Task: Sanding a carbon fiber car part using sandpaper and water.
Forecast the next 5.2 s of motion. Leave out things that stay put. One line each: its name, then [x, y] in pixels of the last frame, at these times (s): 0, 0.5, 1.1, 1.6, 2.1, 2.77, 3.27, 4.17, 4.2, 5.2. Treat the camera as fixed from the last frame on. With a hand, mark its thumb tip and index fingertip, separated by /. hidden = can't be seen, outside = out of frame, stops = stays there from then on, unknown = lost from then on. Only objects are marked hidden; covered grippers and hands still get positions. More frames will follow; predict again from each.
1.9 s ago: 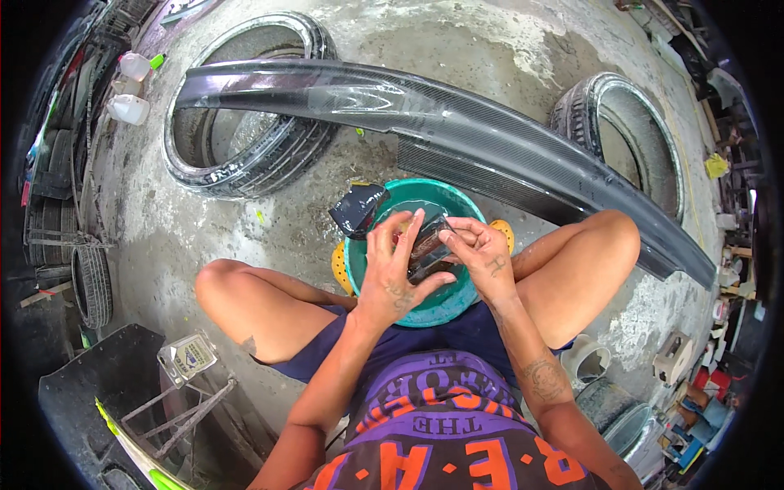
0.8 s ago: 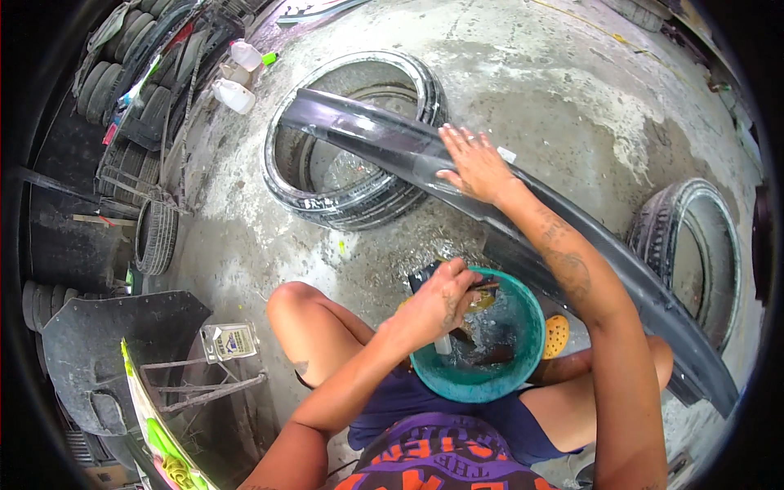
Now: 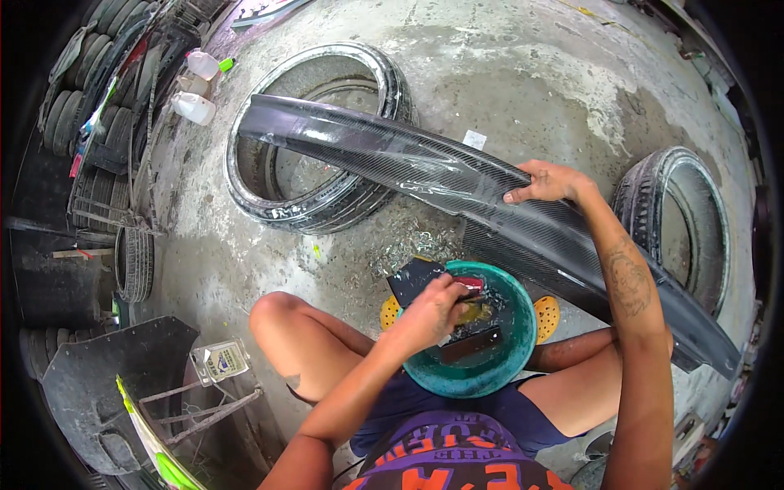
long black carbon fiber spoiler: [496, 202] [475, 207] [544, 251] [533, 248] [487, 223] [470, 229] [518, 247] stops
sanding block wrapped in dark sandpaper: [467, 303] [465, 314] [369, 100] [356, 92] [371, 117] [381, 210] [481, 199] [497, 197] [498, 197] [517, 208]
left hand: [460, 307]/[465, 291] [458, 318]/[460, 306] [364, 92]/[364, 77] [350, 92]/[349, 79] [368, 116]/[364, 102] [376, 217]/[364, 195] [479, 212]/[473, 194] [488, 216]/[499, 194] [490, 217]/[500, 194] [522, 225]/[519, 186]
right hand: [505, 202]/[506, 186] [497, 229]/[493, 195] [480, 226]/[455, 182] [494, 226]/[455, 181] [517, 235]/[487, 196] [505, 241]/[489, 198] [512, 192]/[499, 180] [513, 202]/[501, 165] [515, 200]/[503, 165] [535, 190]/[519, 180]

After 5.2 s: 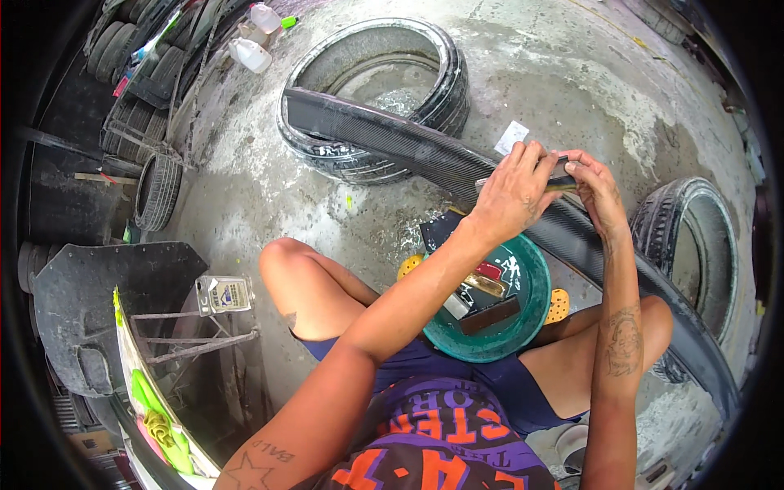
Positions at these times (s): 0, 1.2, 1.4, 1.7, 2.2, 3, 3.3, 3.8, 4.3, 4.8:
long black carbon fiber spoiler: [548, 220] [522, 201] [521, 201] [522, 203] [521, 203] [519, 200] [522, 197] [517, 198] [511, 198] [492, 186]
sanding block wrapped in dark sandpaper: [551, 175] [478, 176] [492, 165] [502, 163] [508, 165] [496, 162] [496, 197] [478, 217] [461, 190] [427, 140]
left hand: [554, 189]/[556, 151] [488, 187]/[483, 163] [498, 173]/[494, 151] [506, 177]/[506, 160] [507, 171]/[507, 160] [499, 170]/[502, 157] [498, 213]/[503, 195] [479, 225]/[487, 211] [454, 200]/[458, 183] [433, 146]/[428, 131]
right hand: [569, 164]/[555, 155] [528, 206]/[523, 169] [530, 204]/[526, 170] [530, 204]/[528, 172] [530, 203]/[527, 169] [532, 203]/[529, 171] [532, 203]/[528, 170] [532, 212]/[528, 173] [534, 212]/[524, 171] [532, 217]/[521, 171]

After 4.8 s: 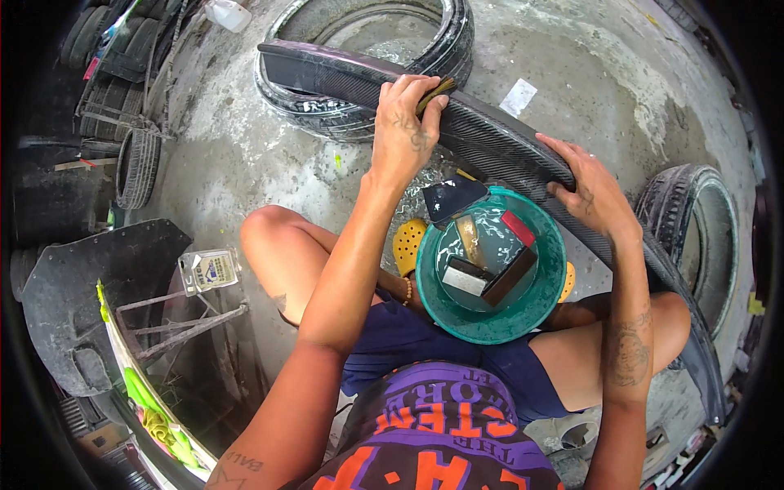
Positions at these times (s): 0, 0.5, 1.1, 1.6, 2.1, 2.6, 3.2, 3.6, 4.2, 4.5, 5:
long black carbon fiber spoiler: [508, 149] [492, 144] [491, 141] [488, 142] [486, 139] [487, 143] [485, 141] [489, 142] [488, 138] [478, 135] [479, 122]
sanding block wrapped in dark sandpaper: [435, 93] [434, 97] [438, 100] [453, 96] [435, 87] [461, 98] [452, 84] [468, 115] [463, 148] [305, 116] [301, 112]
left hand: [441, 100]/[436, 82] [442, 102]/[438, 85] [443, 106]/[438, 88] [460, 112]/[459, 96] [457, 108]/[455, 92] [458, 110]/[460, 96] [456, 109]/[456, 96] [462, 111]/[458, 96] [458, 150]/[457, 133] [310, 120]/[303, 120] [305, 112]/[298, 111]
right hand: [552, 189]/[542, 136] [472, 112]/[472, 98] [504, 158]/[498, 108] [501, 154]/[489, 104] [498, 153]/[488, 102] [498, 153]/[489, 103] [495, 152]/[487, 102] [496, 153]/[486, 103] [498, 154]/[488, 104] [504, 156]/[493, 106] [515, 156]/[502, 104]

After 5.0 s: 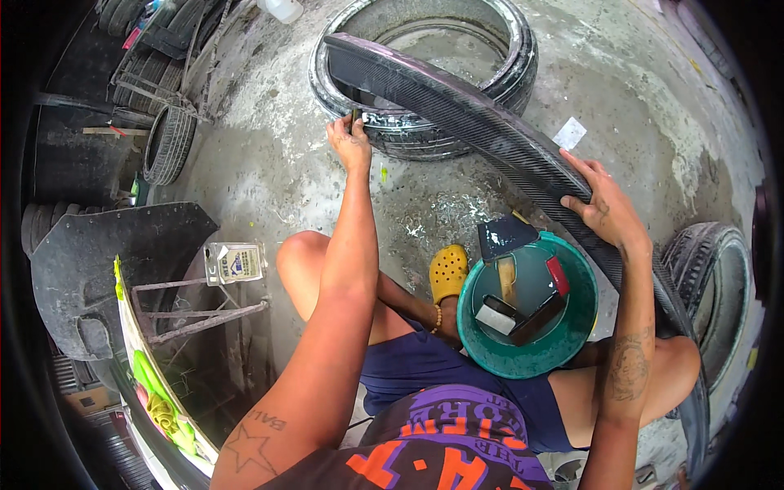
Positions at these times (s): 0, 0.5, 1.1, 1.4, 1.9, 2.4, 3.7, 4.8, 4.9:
long black carbon fiber spoiler: [539, 165] [542, 171] [552, 180] [549, 181] [552, 184] [552, 185] [551, 183] [548, 178] [555, 182]
sanding block wrapped in dark sandpaper: [354, 120] [384, 137] [539, 150] [537, 147] [547, 164] [551, 162] [527, 169] [519, 119] [564, 182]
left hand: [358, 121]/[352, 118] [368, 115]/[375, 111] [530, 151]/[528, 134] [529, 156]/[532, 141] [537, 160]/[540, 145] [538, 157]/[541, 141] [513, 198]/[518, 180] [527, 150]/[532, 145] [540, 177]/[546, 170]

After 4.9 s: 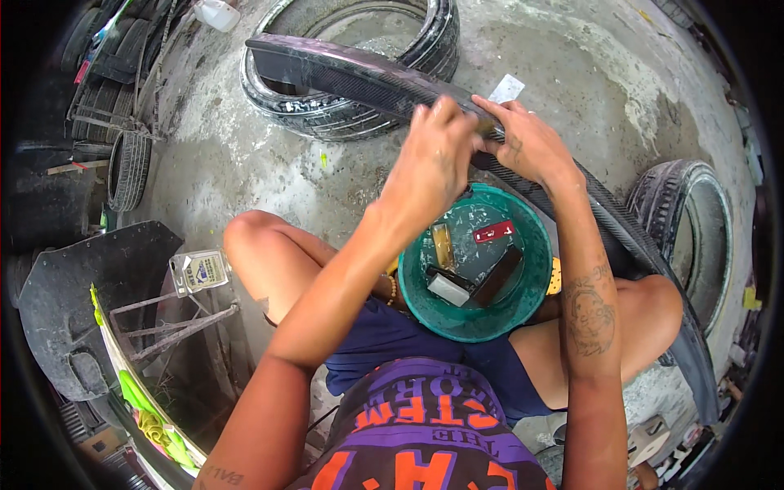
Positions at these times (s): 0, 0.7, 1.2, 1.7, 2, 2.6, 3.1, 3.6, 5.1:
sanding block wrapped in dark sandpaper: [480, 126] [457, 109] [462, 112] [446, 95] [456, 102] [443, 84] [457, 98] [454, 97] [435, 116]
left hand: [452, 126]/[458, 118] [444, 112]/[444, 94] [450, 109]/[452, 92] [439, 104]/[440, 89] [444, 107]/[444, 92] [444, 100]/[440, 86] [448, 98]/[446, 87] [440, 97]/[442, 85] [438, 121]/[436, 106]

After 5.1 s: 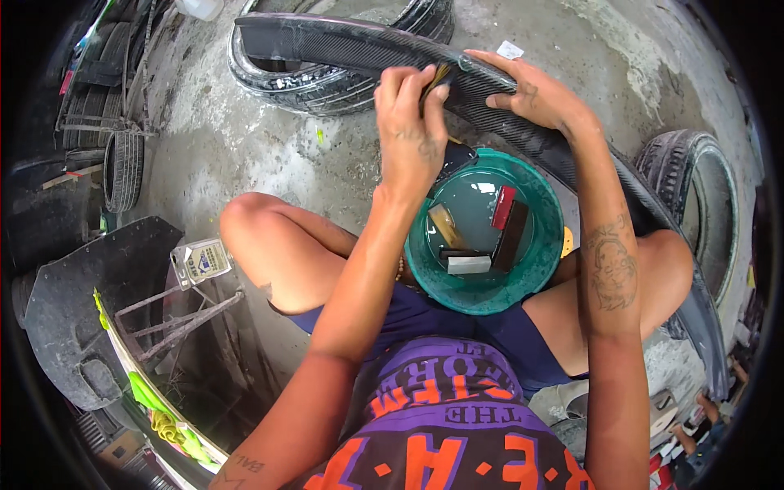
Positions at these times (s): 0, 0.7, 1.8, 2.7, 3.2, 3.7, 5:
sanding block wrapped in dark sandpaper: [435, 80] [439, 31] [431, 43] [461, 74] [456, 64] [457, 59] [439, 55]
left hand: [439, 84]/[436, 69] [447, 52]/[445, 41] [437, 65]/[436, 51] [453, 83]/[451, 69] [443, 63]/[442, 48] [449, 61]/[450, 47] [446, 72]/[443, 53]

